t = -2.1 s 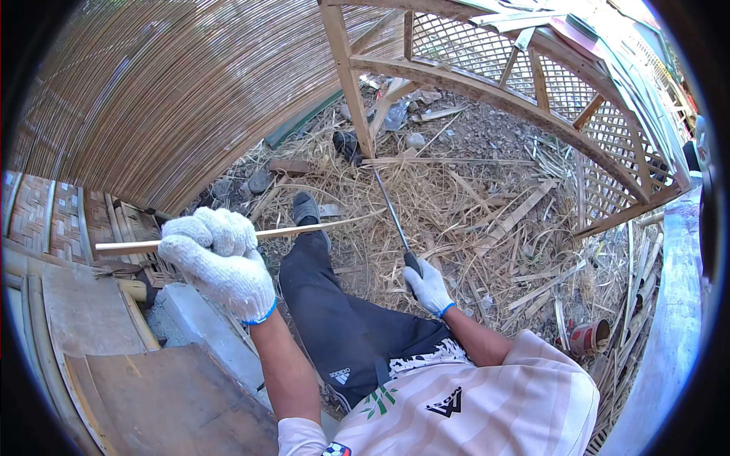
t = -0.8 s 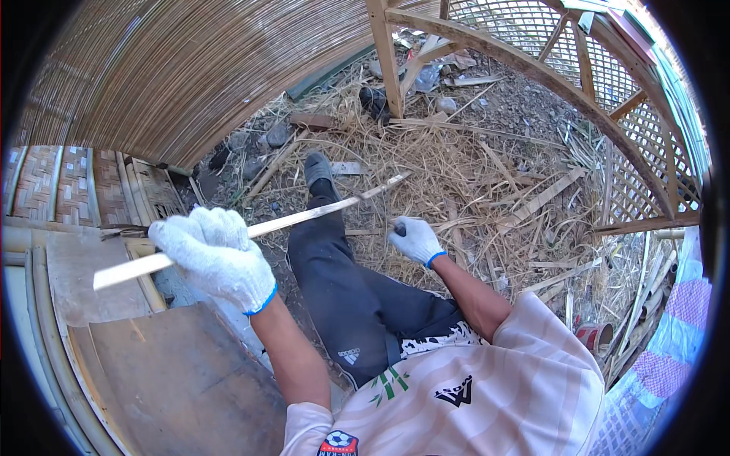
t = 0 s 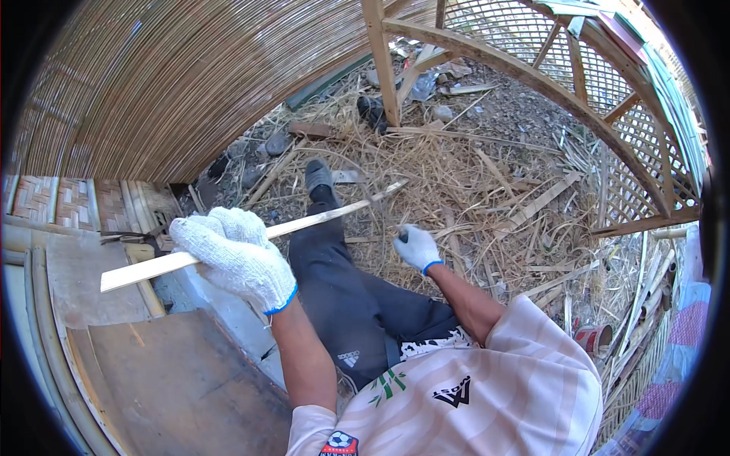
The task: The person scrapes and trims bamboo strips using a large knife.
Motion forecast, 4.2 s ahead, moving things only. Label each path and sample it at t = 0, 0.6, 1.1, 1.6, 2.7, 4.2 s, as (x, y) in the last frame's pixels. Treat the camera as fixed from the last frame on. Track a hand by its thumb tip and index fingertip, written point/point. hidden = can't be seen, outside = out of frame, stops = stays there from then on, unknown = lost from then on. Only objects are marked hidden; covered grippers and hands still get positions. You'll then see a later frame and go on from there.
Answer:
thin bamboo strip: (285, 228) (307, 234) (294, 185) (284, 174) (291, 187) (270, 184)
large knife with black handle: (382, 210) (400, 199) (398, 193) (393, 188) (412, 201) (408, 200)
left hand: (179, 216)/(216, 238) (80, 352)/(138, 314) (66, 200)/(106, 220) (88, 158)/(113, 165) (81, 182)/(114, 203) (109, 133)/(97, 140)
right hand: (399, 238)/(405, 234) (402, 234)/(410, 237) (407, 227)/(415, 230) (405, 227)/(411, 226) (416, 232)/(423, 231) (418, 222)/(426, 223)

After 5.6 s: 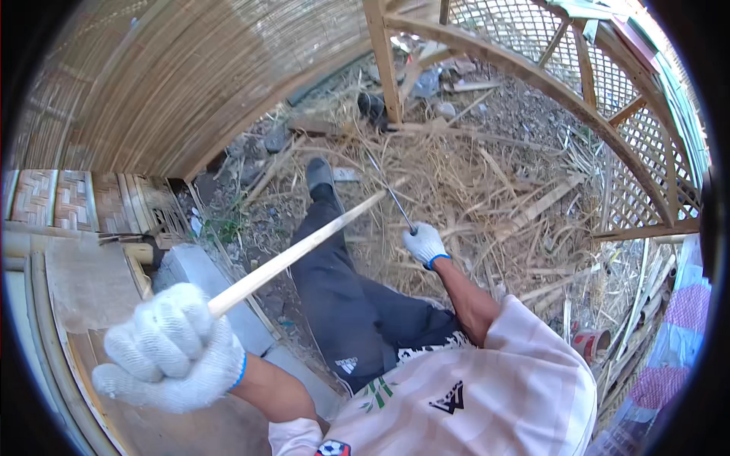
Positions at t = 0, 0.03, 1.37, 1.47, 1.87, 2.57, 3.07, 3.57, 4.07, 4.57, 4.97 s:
thin bamboo strip: (302, 247) (299, 248) (293, 221) (293, 212) (292, 197) (291, 199) (286, 229) (279, 259) (274, 253) (280, 238) (291, 228)
large knife with black handle: (391, 193) (385, 199) (404, 201) (381, 183) (403, 202) (418, 208) (426, 225) (401, 210) (377, 195) (395, 191) (414, 200)
left hand: (94, 373)/(157, 378) (94, 375)/(156, 381) (92, 332)/(114, 336) (88, 305)/(112, 319) (72, 277)/(112, 313) (78, 279)/(131, 321) (86, 359)/(137, 327) (109, 339)/(155, 363) (102, 324)/(145, 351) (95, 299)/(132, 331) (90, 275)/(122, 305)
right hand: (407, 240)/(412, 240) (403, 240)/(409, 240) (405, 214)/(409, 217) (396, 215)/(400, 215) (408, 224)/(415, 226) (419, 224)/(427, 228) (421, 247)/(425, 256) (413, 247)/(424, 242) (403, 234)/(409, 230) (411, 232)/(415, 231) (415, 226)/(422, 225)

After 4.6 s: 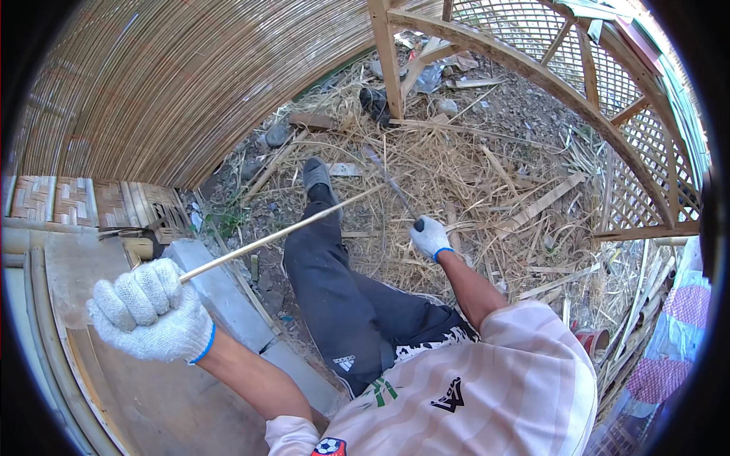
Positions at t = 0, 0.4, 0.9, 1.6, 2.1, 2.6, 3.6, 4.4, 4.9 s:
thin bamboo strip: (279, 234) (291, 224) (271, 206) (273, 192) (272, 208) (303, 252) (370, 285) (385, 284) (420, 243)
large knife with black handle: (395, 188) (414, 197) (392, 186) (417, 201) (421, 197) (443, 228) (480, 189) (493, 180) (485, 165)
left hand: (96, 294)/(132, 326) (91, 271)/(122, 300) (77, 264)/(107, 296) (77, 236)/(102, 273) (95, 282)/(128, 313) (129, 375)/(159, 378) (211, 423)/(226, 427) (245, 391)/(233, 387) (386, 295)/(371, 270)
right hand: (411, 229)/(415, 228) (415, 223)/(422, 222) (416, 218)/(421, 216) (425, 221)/(430, 220) (422, 223)/(428, 224) (434, 253)/(436, 260) (459, 190)/(451, 191) (479, 177)/(472, 181) (450, 201)/(445, 203)

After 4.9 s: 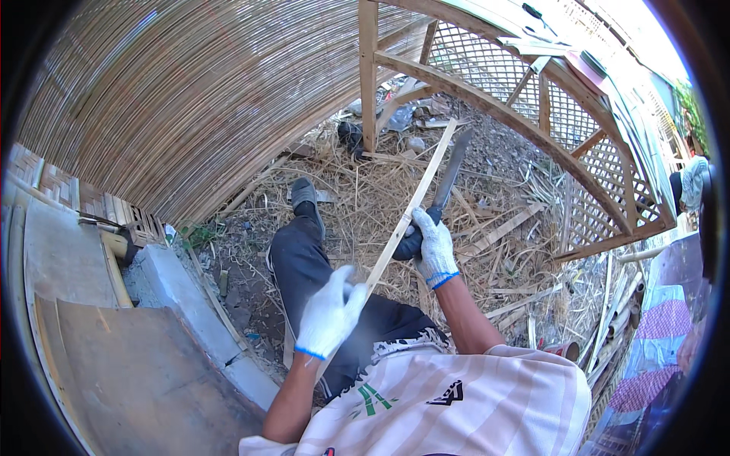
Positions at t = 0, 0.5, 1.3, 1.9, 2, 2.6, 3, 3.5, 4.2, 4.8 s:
thin bamboo strip: (390, 247) (367, 246) (357, 259) (358, 257) (356, 258) (351, 268) (365, 271) (349, 266) (315, 255) (313, 256)
large knife with black handle: (448, 180) (432, 214) (404, 182) (369, 201) (366, 207) (390, 177) (390, 195) (380, 204) (330, 196) (329, 195)
left hand: (361, 288)/(347, 268) (372, 248)/(381, 250) (366, 245)/(367, 255) (366, 248)/(365, 260) (365, 249)/(365, 260) (357, 255)/(362, 268) (352, 296)/(354, 307) (328, 333)/(325, 325) (295, 354)/(286, 349) (298, 361)/(263, 357)
right hand: (417, 210)/(414, 213) (422, 243)/(433, 234) (416, 213)/(421, 210) (415, 224)/(421, 221) (413, 221)/(419, 217) (388, 217)/(380, 230) (372, 238)/(370, 250) (358, 239)/(354, 252) (317, 238)/(317, 256) (315, 239)/(314, 256)

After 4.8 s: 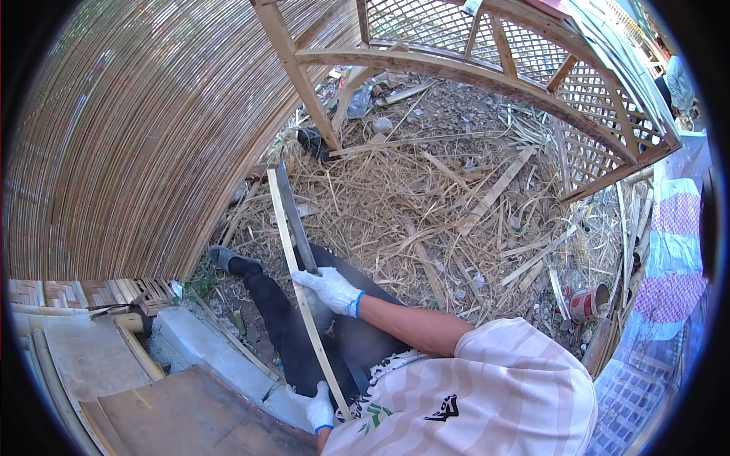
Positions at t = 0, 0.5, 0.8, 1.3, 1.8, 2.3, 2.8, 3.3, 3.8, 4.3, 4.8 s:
thin bamboo strip: (299, 291) (294, 296) (295, 289) (295, 293) (296, 295) (320, 282) (301, 293) (310, 299) (305, 303) (301, 304) (305, 314)
large knife with black handle: (295, 225) (288, 228) (290, 227) (290, 229) (296, 255) (331, 244) (340, 225) (327, 239) (334, 245) (300, 279) (296, 290)
left hand: (322, 385)/(291, 388) (313, 393)/(287, 397) (325, 395)/(306, 394) (321, 387)/(304, 386) (324, 380)/(306, 386) (326, 347)/(313, 339) (312, 326)/(322, 326) (313, 327)/(328, 326) (308, 320)/(320, 318) (303, 317)/(319, 317) (320, 331)/(328, 338)
right hand: (294, 274)/(300, 290) (292, 280)/(297, 294) (292, 280)/(298, 294) (291, 276)/(296, 289) (290, 275)/(300, 292) (321, 265)/(324, 279) (332, 258)/(341, 271) (333, 278)/(340, 281) (340, 280)/(346, 286) (335, 292)/(339, 286) (342, 292)/(343, 286)

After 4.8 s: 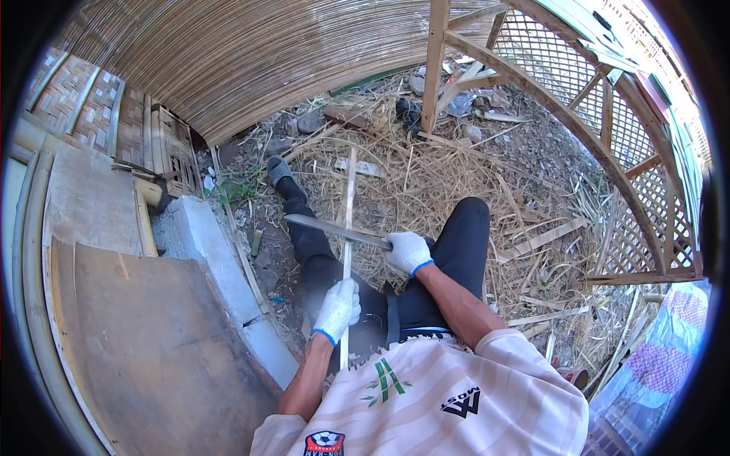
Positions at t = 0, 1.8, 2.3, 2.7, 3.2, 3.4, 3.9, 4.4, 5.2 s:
thin bamboo strip: (347, 256) (358, 248) (351, 256) (351, 255) (342, 258) (339, 261) (340, 265) (328, 264) (332, 256)
large knife with black handle: (342, 233) (347, 211) (352, 204) (353, 193) (339, 249) (350, 194) (346, 216) (352, 209) (344, 226)
left hand: (352, 279)/(357, 288) (359, 295)/(363, 309) (354, 308)/(357, 323) (353, 338)/(352, 352) (342, 345)/(353, 358) (339, 353)/(343, 368) (342, 364)/(350, 376) (328, 329)/(344, 340) (339, 344)/(341, 353)
right hand: (385, 254)/(386, 250) (389, 239)/(393, 237) (392, 225)/(395, 223) (395, 215)/(399, 214) (389, 232)/(389, 228) (394, 214)/(397, 212) (398, 221)/(396, 218) (381, 239)/(390, 239) (388, 241)/(388, 239)

